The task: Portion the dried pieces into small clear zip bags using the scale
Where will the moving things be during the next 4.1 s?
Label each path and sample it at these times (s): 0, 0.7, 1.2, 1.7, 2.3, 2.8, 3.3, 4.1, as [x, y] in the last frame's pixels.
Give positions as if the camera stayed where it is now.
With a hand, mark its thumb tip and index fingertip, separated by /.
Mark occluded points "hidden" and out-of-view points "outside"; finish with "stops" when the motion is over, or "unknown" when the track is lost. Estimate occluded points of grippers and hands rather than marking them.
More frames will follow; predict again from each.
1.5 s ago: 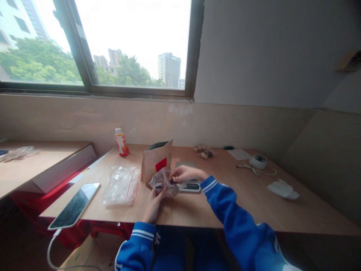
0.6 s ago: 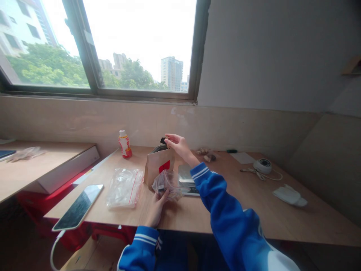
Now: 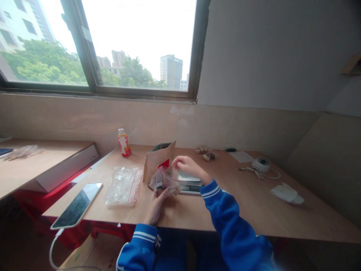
thin tan dried slice: hidden hidden [177, 184] [178, 166] hidden hidden hidden hidden

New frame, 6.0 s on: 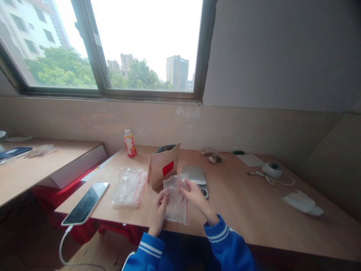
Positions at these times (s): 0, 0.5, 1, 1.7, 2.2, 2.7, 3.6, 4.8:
small clear zip bag: [176, 199] [153, 208] [129, 187] stops
small clear zip bag: [215, 159] [215, 159] [216, 160] [215, 191] [194, 205] [172, 193] [201, 201] [169, 189]
left hand: [169, 193]/[170, 191] [146, 194]/[148, 194] [123, 175]/[114, 170] [151, 182]/[154, 180] [185, 206]/[183, 212] [181, 203]/[176, 212] [186, 212]/[189, 226] [170, 195]/[170, 187]
right hand: [176, 188]/[177, 187] [197, 172]/[194, 171] [214, 163]/[211, 160] [226, 181]/[223, 181] [207, 193]/[211, 188] [178, 210]/[180, 209] [217, 194]/[215, 197] [174, 191]/[172, 184]

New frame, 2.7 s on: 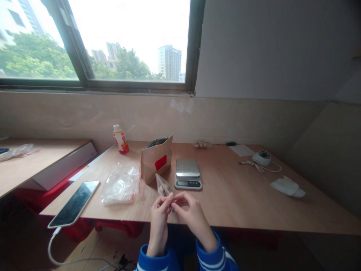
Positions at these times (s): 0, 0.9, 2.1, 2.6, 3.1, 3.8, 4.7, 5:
small clear zip bag: [164, 187] [193, 193] [162, 183] stops
pale dried slice: hidden hidden [167, 179] [157, 139] hidden hidden hidden hidden
dark brown dried pieces: hidden hidden hidden hidden hidden hidden [176, 177] [174, 147]
left hand: [174, 196]/[170, 205] [179, 204]/[182, 217] [164, 189]/[164, 181] [162, 189]/[165, 184] [161, 189]/[162, 183] [161, 190]/[164, 183] [167, 193]/[168, 186] [166, 193]/[167, 186]
right hand: [171, 203]/[173, 202] [209, 185]/[207, 187] [168, 185]/[165, 178] [157, 140]/[157, 136] [173, 172]/[168, 176] [171, 185]/[170, 186] [174, 183]/[174, 175] [175, 148]/[177, 142]

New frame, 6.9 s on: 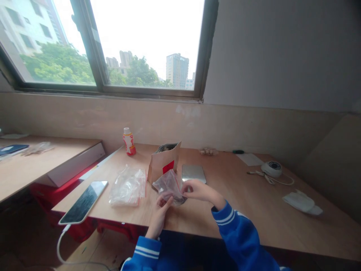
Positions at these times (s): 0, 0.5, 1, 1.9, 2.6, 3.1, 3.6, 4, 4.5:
small clear zip bag: [169, 187] [174, 190] [175, 189] [130, 186] stops
small clear zip bag: [209, 151] [209, 151] [209, 151] [209, 151] [221, 155] [200, 205] [178, 201] [178, 197] [180, 205]
reddish-brown dried pieces: [183, 192] [172, 139] hidden hidden hidden hidden hidden hidden hidden
left hand: [172, 198]/[173, 193] [174, 198]/[175, 194] [172, 197]/[171, 186] [118, 184]/[118, 181] unknown
right hand: [185, 193]/[183, 195] [176, 134]/[175, 135] [184, 167]/[182, 166] [203, 156]/[200, 153] [224, 155]/[227, 151] [206, 192]/[207, 185] [186, 205]/[185, 205] [187, 208]/[184, 212] [191, 204]/[188, 211]

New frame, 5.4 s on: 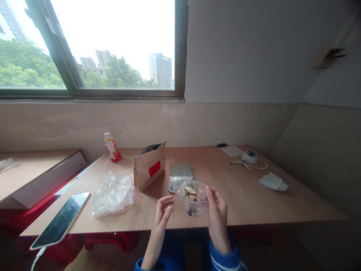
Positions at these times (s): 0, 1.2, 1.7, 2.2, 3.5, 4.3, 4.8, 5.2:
small clear zip bag: [194, 197] [159, 191] stops
pale dried slice: hidden [173, 180] [147, 149] hidden hidden hidden hidden hidden
bunch of tan dried slices: hidden hidden hidden hidden [166, 193] [152, 140] [151, 144] [151, 148]
left hand: [168, 206]/[173, 203] [155, 194]/[159, 189] [155, 196]/[158, 191] [153, 195]/[161, 192] [160, 199]/[161, 192] [159, 199]/[160, 195] stops
right hand: [205, 188]/[201, 187] [169, 186]/[170, 180] [150, 149]/[146, 142] [147, 152]/[147, 157] [164, 197]/[163, 191] [155, 144]/[155, 138] [153, 146]/[150, 137] [152, 151]/[146, 144]

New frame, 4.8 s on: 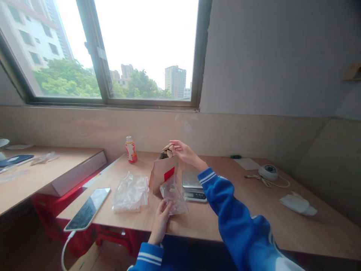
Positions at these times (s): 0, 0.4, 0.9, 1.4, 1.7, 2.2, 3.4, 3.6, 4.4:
small clear zip bag: [174, 197] [174, 197] [174, 197] [174, 197] [175, 200] [125, 186] [134, 191] stops
bunch of tan dried slices: [169, 149] [169, 152] [169, 161] [170, 160] [174, 161] hidden hidden hidden hidden
left hand: [172, 202]/[173, 200] [171, 202]/[173, 200] [172, 202]/[173, 200] [172, 202]/[173, 200] [171, 206]/[172, 200] [122, 185]/[117, 184] [140, 196]/[139, 187] [140, 193]/[142, 188] [165, 198]/[165, 207]
right hand: [171, 151]/[169, 143] [170, 156]/[165, 149] [171, 155]/[168, 158] [173, 154]/[172, 162] [173, 172]/[171, 155] [174, 172]/[174, 158] [199, 188]/[196, 185] [217, 194]/[214, 192] [206, 201]/[198, 195]

